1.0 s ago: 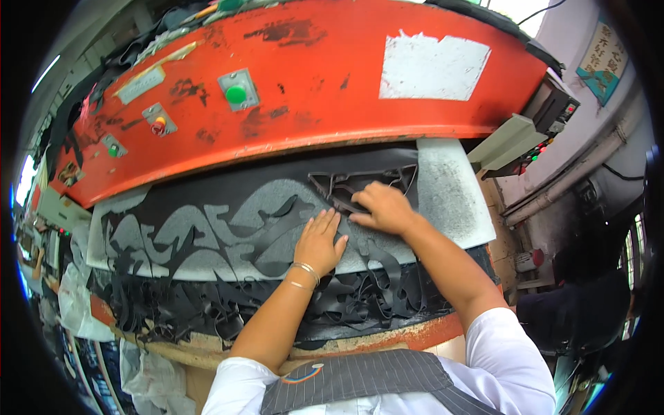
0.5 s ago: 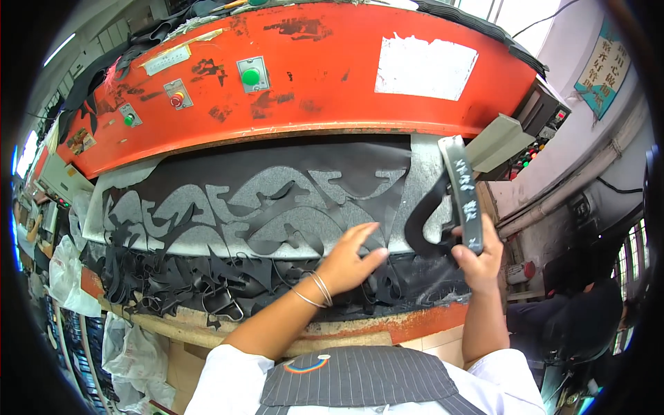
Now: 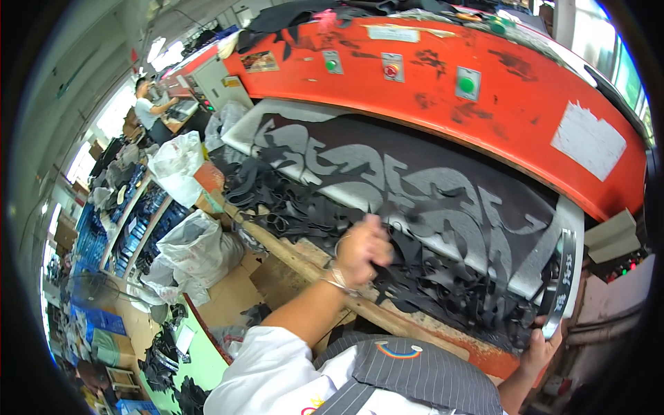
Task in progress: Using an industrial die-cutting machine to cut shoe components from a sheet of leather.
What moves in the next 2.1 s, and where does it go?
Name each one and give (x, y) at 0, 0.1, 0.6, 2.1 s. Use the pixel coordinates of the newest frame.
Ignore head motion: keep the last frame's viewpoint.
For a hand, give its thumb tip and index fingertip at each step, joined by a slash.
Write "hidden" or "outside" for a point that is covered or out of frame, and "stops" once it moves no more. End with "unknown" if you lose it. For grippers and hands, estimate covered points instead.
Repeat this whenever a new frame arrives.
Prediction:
metal cutting die: (558, 282) (532, 291) (433, 292) (425, 288)
curved black leather cutout: (382, 237) (290, 195) (229, 169) (231, 162)
left hand: (369, 215)/(376, 234) (289, 194)/(297, 204) (255, 186)/(230, 167) (240, 173)/(231, 171)
right hand: (534, 333)/(539, 319) (510, 339)/(522, 323) (404, 330)/(419, 321) (391, 300)/(409, 299)

